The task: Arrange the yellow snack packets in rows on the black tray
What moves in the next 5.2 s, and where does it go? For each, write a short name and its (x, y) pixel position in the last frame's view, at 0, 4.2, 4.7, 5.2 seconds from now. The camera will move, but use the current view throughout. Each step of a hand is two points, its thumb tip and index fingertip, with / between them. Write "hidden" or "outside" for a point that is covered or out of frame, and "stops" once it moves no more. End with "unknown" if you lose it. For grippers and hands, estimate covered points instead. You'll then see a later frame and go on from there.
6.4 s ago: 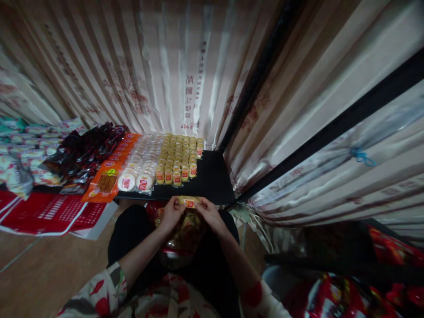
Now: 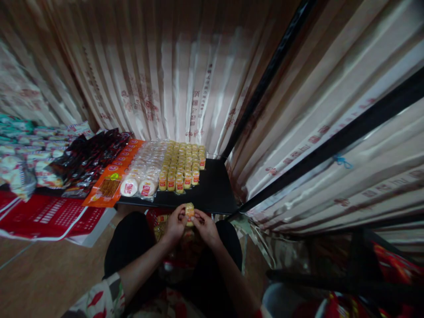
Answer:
yellow snack packet: (189, 213) (202, 165) stops
yellow snack packet: hidden hidden (186, 218) (209, 192)
right hand: (192, 218)/(190, 211) (183, 218)/(181, 214) (185, 222)/(186, 218) (210, 193)/(211, 188)

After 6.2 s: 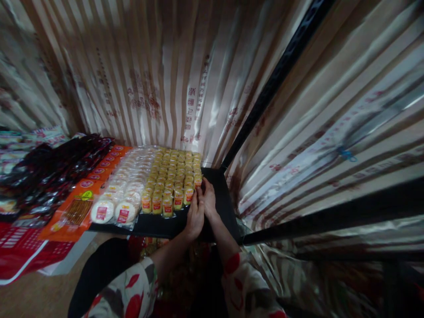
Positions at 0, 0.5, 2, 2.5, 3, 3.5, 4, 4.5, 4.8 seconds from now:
yellow snack packet: hidden hidden hidden hidden hidden hidden (181, 247) (203, 202) (201, 190)
left hand: (200, 201)/(196, 193) (202, 201)/(200, 190) (186, 237)/(194, 233) unknown
right hand: (200, 188)/(202, 178) (198, 190)/(198, 181) (182, 249)/(178, 244) (163, 250)/(156, 242) (165, 244)/(160, 239) (168, 254)/(165, 242) (180, 260)/(179, 246) (203, 210)/(204, 200) (202, 196)/(203, 188)

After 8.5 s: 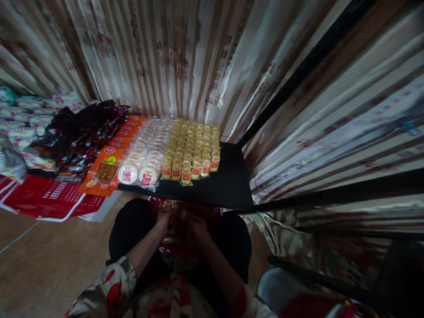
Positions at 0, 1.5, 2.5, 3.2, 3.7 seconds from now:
left hand: (176, 207)/(173, 209) (223, 188)/(225, 179) (216, 186)/(220, 178) (177, 240)/(175, 240) (176, 242)/(173, 239)
right hand: (187, 216)/(184, 218) (223, 175)/(223, 168) (222, 175)/(224, 167) (183, 233)/(179, 230) (186, 237)/(182, 234)

